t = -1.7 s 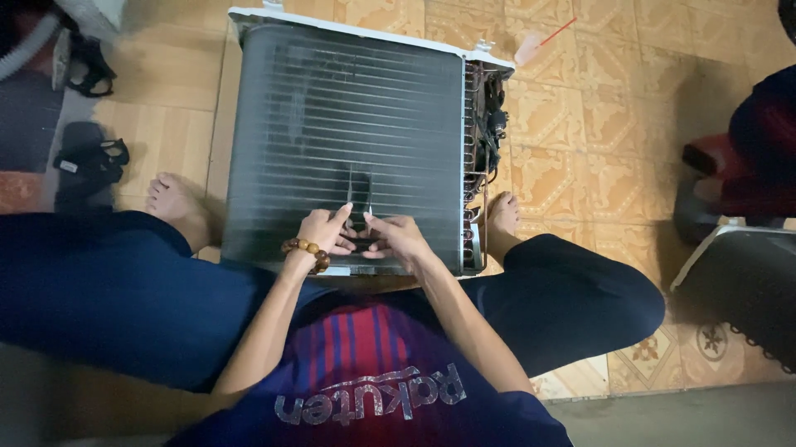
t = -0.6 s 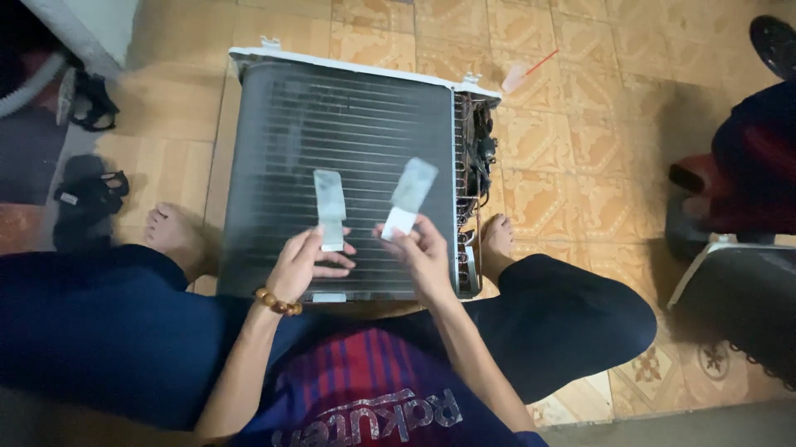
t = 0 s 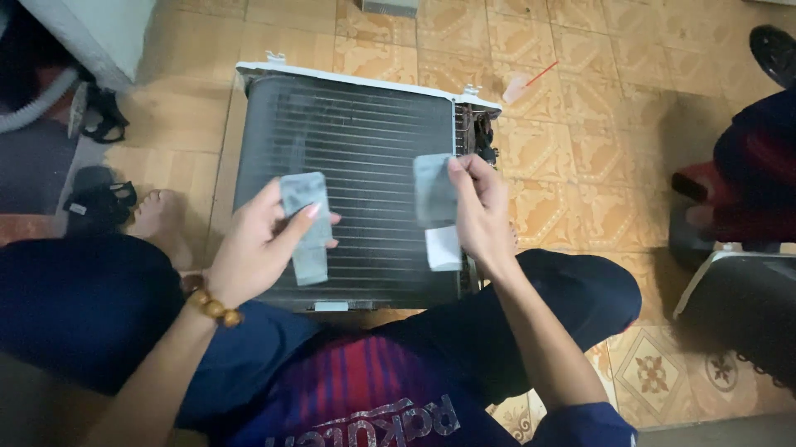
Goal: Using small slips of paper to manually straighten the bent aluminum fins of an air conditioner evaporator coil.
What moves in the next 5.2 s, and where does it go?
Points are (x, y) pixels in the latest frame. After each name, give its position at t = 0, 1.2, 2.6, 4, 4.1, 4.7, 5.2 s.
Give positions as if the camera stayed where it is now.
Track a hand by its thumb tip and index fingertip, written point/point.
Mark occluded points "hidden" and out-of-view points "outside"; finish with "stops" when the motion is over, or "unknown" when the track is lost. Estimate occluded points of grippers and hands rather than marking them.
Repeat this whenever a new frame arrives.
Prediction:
gray-green paper slip: (307, 226) (353, 223) stops
gray paper slip with white end: (438, 211) (377, 228) (373, 231) (371, 233) stops
left hand: (322, 205)/(325, 197) (355, 199)/(344, 196) (356, 204)/(345, 201) (358, 203)/(348, 205) stops
right hand: (454, 161)/(444, 184) (372, 199)/(380, 216) (366, 200)/(375, 218) (368, 204)/(376, 226) (368, 204)/(377, 226) (364, 203)/(371, 222) (363, 201)/(371, 220)

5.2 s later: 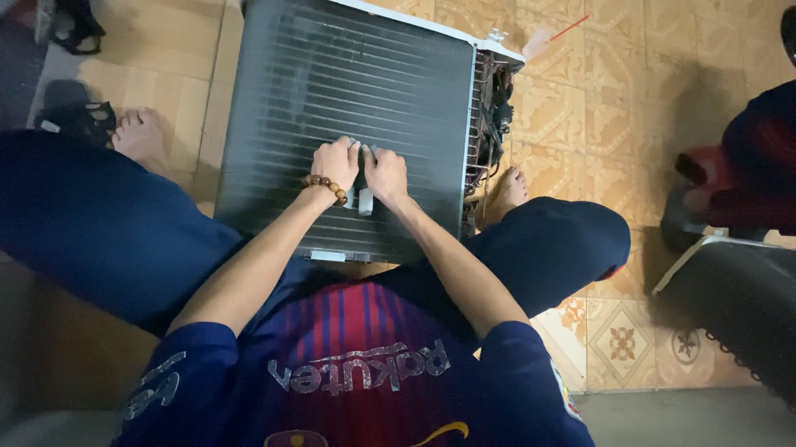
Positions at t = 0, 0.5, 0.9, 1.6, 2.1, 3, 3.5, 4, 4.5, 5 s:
gray-green paper slip: (352, 174) (350, 172) (355, 127) (354, 159) stops
gray paper slip with white end: (366, 181) (364, 182) (383, 142) (376, 165) stops
left hand: (357, 144)/(349, 155) (362, 145)/(353, 155) (357, 96)/(343, 110) (356, 133)/(346, 142) (358, 134)/(347, 145) (359, 129)/(350, 138) (363, 129)/(349, 138) (361, 132)/(350, 140) (362, 132)/(350, 142) (366, 129)/(353, 136)
right hand: (365, 147)/(372, 168) (362, 146)/(372, 168) (384, 101)/(392, 135) (374, 131)/(382, 157) (372, 132)/(383, 159) (366, 127)/(377, 152) (370, 124)/(381, 149) stops

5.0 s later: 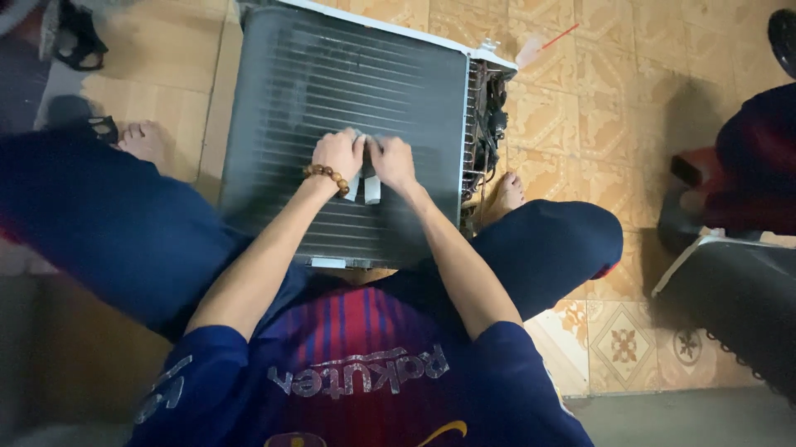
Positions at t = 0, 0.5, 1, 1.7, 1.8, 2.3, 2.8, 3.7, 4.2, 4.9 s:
gray-green paper slip: (357, 166) (345, 139) (348, 115) (317, 78) (316, 81) (354, 107) (401, 94) (417, 121) stops
gray paper slip with white end: (372, 171) (394, 143) (411, 120) (459, 108) (456, 103) (429, 105) (465, 109) (480, 135) stops
left hand: (363, 139)/(351, 146) (345, 107)/(337, 123) (346, 122)/(347, 87) (287, 63)/(331, 46) (284, 60)/(332, 64) (352, 91)/(349, 96) (111, 40)/(104, 81) (137, 193)/(128, 196) (154, 184)/(111, 188) (136, 175)/(133, 194)
right hand: (370, 137)/(376, 157) (397, 111)/(402, 116) (402, 126)/(445, 66) (494, 81)/(446, 90) (470, 86)/(444, 76) (409, 96)/(420, 93) (453, 102)/(448, 104) (469, 127)/(468, 123) stops

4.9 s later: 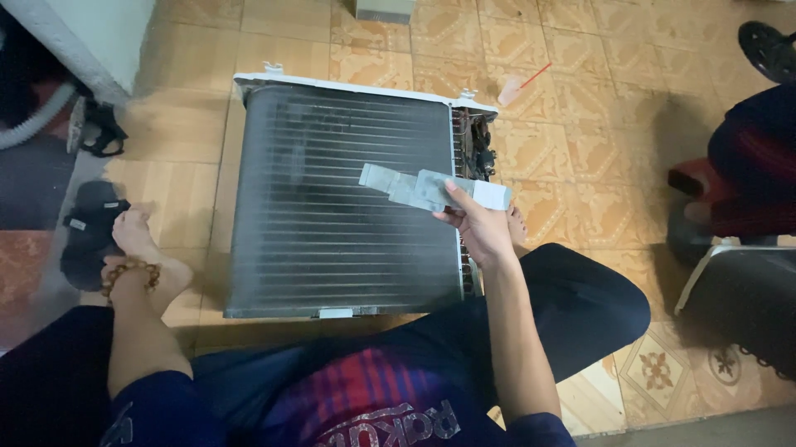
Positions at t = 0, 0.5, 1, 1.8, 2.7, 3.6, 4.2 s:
gray-green paper slip: (402, 186) (402, 184) (394, 176) (312, 168) (294, 199) (291, 190) (290, 181)
gray paper slip with white end: (463, 192) (465, 190) (460, 188) (436, 181) (656, 240) (672, 257) (684, 270)
left hand: (160, 259)/(157, 278) (149, 255)/(120, 265) (216, 147)/(210, 132) (330, 168)/(321, 162) (314, 190)/(324, 179) (307, 178)/(318, 167) (309, 172)/(318, 160)
right hand: (453, 186)/(453, 183) (453, 183)/(455, 183) (447, 172)/(449, 185) (424, 171)/(418, 174) (653, 222)/(665, 213) (533, 222)/(539, 220) (664, 241)/(691, 248)

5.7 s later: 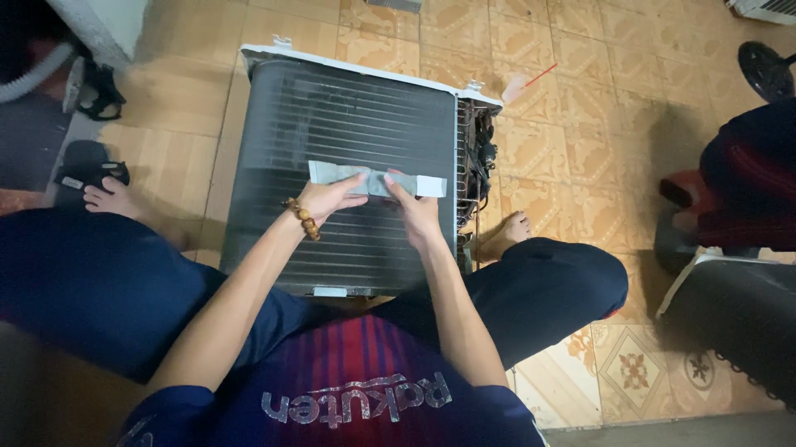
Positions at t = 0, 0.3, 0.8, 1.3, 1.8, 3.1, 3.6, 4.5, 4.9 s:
gray paper slip with white end: (409, 185) (407, 185) (408, 185) (403, 190) (392, 195) (384, 191) (385, 194) (393, 190) (392, 193)
left hand: (365, 177)/(353, 169) (369, 193)/(361, 179) (365, 193)/(357, 185) (366, 193)/(347, 177) (356, 182)/(337, 186) (353, 180)/(331, 180) (350, 178)/(328, 177) (357, 184)/(324, 172) (353, 187)/(324, 176)
right hand: (381, 182)/(394, 170) (382, 182)/(394, 173) (383, 181)/(400, 173) (386, 187)/(411, 175) (371, 192)/(392, 190) (361, 192)/(381, 191) (367, 193)/(383, 190) (358, 192)/(386, 182) (360, 190)/(383, 194)

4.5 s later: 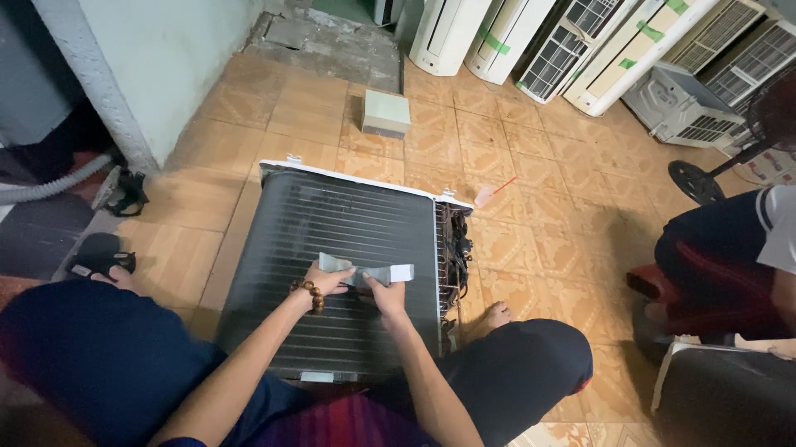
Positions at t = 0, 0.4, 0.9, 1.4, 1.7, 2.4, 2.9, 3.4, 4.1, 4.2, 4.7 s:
left hand: (355, 270)/(326, 262) (351, 274)/(326, 265) (349, 276)/(327, 269) (348, 279)/(332, 273) (348, 280)/(341, 271) (352, 280)/(338, 273) (350, 279)/(343, 271) stops
right hand: (356, 276)/(381, 268) (358, 275)/(379, 280) (358, 278)/(378, 282) (357, 280)/(376, 285) (360, 279)/(377, 284) (361, 280)/(380, 283) (361, 279)/(378, 284) (364, 279)/(378, 285) (356, 276)/(367, 281) (356, 275)/(368, 280) (362, 277)/(374, 286)

